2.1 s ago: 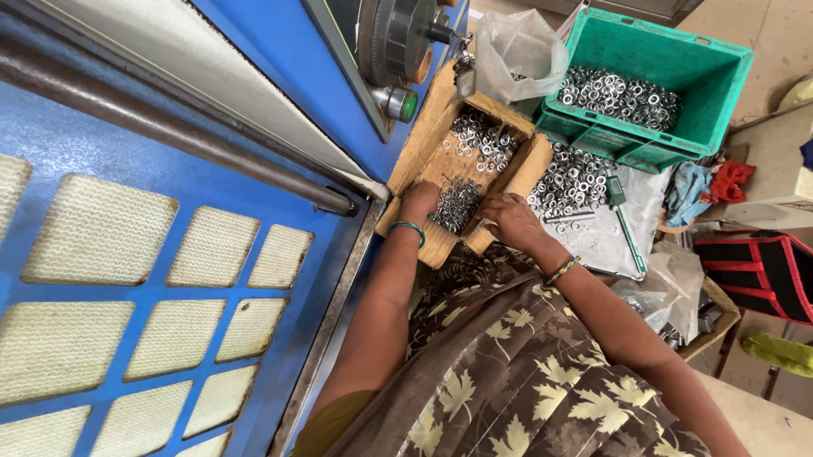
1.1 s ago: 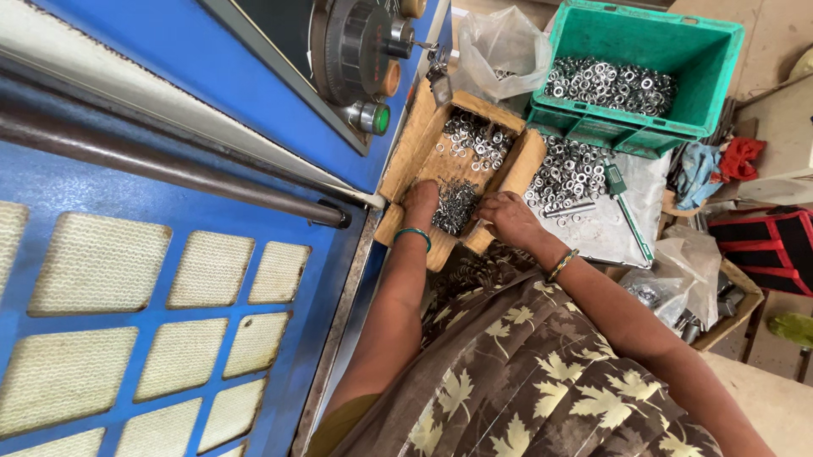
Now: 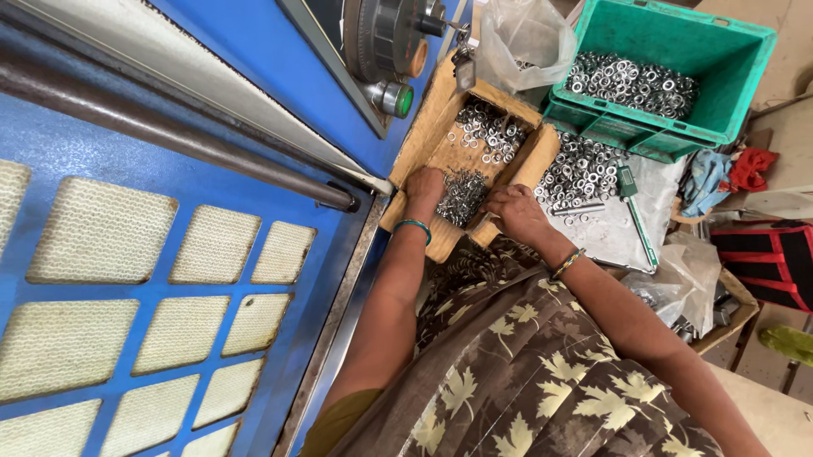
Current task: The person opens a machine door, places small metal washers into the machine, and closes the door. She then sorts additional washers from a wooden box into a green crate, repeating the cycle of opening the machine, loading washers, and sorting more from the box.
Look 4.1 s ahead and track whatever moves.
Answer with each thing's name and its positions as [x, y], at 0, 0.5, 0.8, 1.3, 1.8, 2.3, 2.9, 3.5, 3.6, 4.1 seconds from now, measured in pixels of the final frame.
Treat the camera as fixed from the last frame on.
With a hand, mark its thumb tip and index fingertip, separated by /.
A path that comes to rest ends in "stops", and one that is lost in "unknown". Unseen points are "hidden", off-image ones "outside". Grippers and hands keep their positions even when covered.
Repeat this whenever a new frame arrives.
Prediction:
left hand: [436, 186]/[435, 183] [442, 192]/[443, 191] [444, 197]/[444, 194] [454, 186]/[446, 193] [448, 172]/[446, 172] [488, 172]/[485, 166] [486, 168]/[485, 168] [473, 184]/[474, 186] stops
right hand: [493, 221]/[485, 211] [493, 222]/[485, 211] [493, 222]/[484, 210] [493, 222]/[485, 211] [493, 221]/[484, 211] [503, 237]/[485, 211] [506, 233]/[483, 214] [483, 201]/[483, 180] [481, 198]/[482, 180] [479, 193]/[479, 180]

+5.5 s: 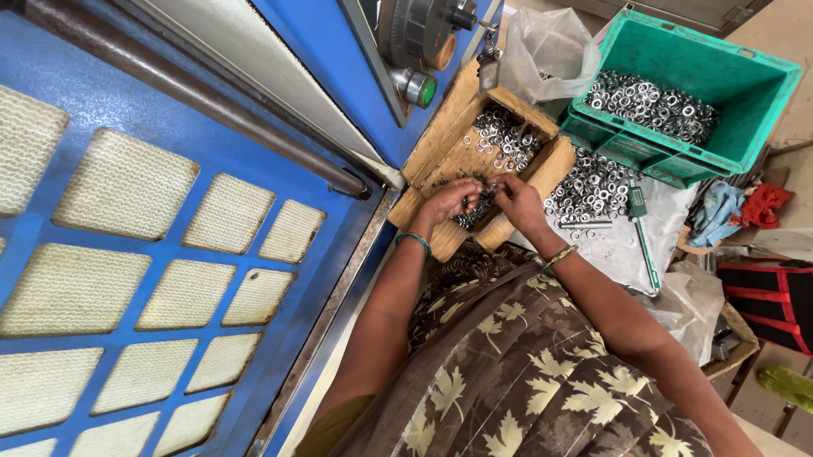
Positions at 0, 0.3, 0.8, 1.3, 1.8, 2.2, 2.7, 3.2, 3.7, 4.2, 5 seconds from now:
small metal washer: [498, 187] [499, 186] [502, 187] [505, 193] [511, 196] [504, 189] [500, 187] [497, 188] [482, 180] hidden hidden
left hand: [480, 186]/[477, 192] [477, 197]/[472, 199] [450, 186]/[450, 189] [453, 186]/[453, 190] [457, 192]/[456, 193] [475, 188]/[475, 183] [476, 186]/[478, 181] [472, 178]/[470, 177] [474, 183]/[474, 181] [451, 166]/[452, 167] [447, 162]/[449, 169]
right hand: [497, 193]/[494, 180] [500, 185]/[499, 183] [505, 189]/[500, 185] [507, 197]/[501, 193] [511, 196]/[505, 193] [507, 190]/[500, 185] [503, 187]/[498, 184] [498, 189]/[493, 186] [488, 181]/[485, 174] [467, 176]/[460, 172] [470, 199]/[463, 188]

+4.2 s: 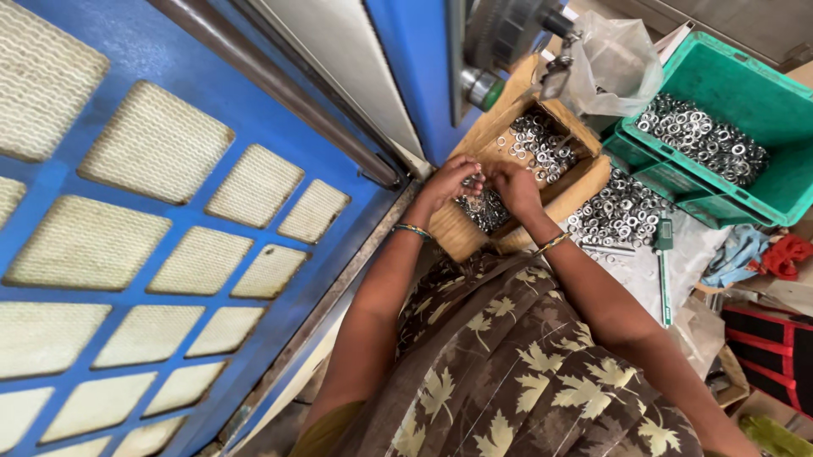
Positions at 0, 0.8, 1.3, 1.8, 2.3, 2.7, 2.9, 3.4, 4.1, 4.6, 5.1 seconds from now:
left hand: [480, 166]/[480, 167] [476, 161]/[477, 169] [481, 168]/[479, 166] [490, 182]/[489, 181] [482, 175]/[487, 176] [489, 177]/[490, 175] [485, 171]/[486, 171] [474, 164]/[481, 170] [478, 164]/[481, 167] [465, 159]/[477, 170] [464, 157]/[476, 165]
right hand: [494, 179]/[487, 173] [491, 201]/[486, 190] [494, 192]/[492, 184] [499, 187]/[495, 182] [499, 185]/[493, 180] [501, 180]/[495, 174] [499, 182]/[493, 175] [479, 199]/[482, 189] [479, 195]/[482, 185] [480, 194]/[478, 172] [487, 164]/[493, 157]

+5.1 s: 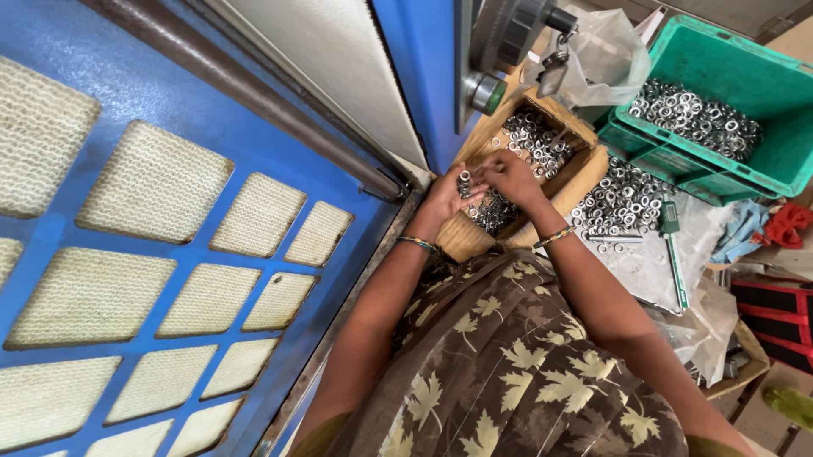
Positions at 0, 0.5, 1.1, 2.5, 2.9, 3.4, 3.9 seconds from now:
right hand: [487, 171]/[491, 163] [486, 207]/[486, 196] [489, 196]/[487, 187] [478, 200]/[477, 190] [476, 194]/[475, 184] [475, 202]/[474, 189] [485, 194]/[484, 193]

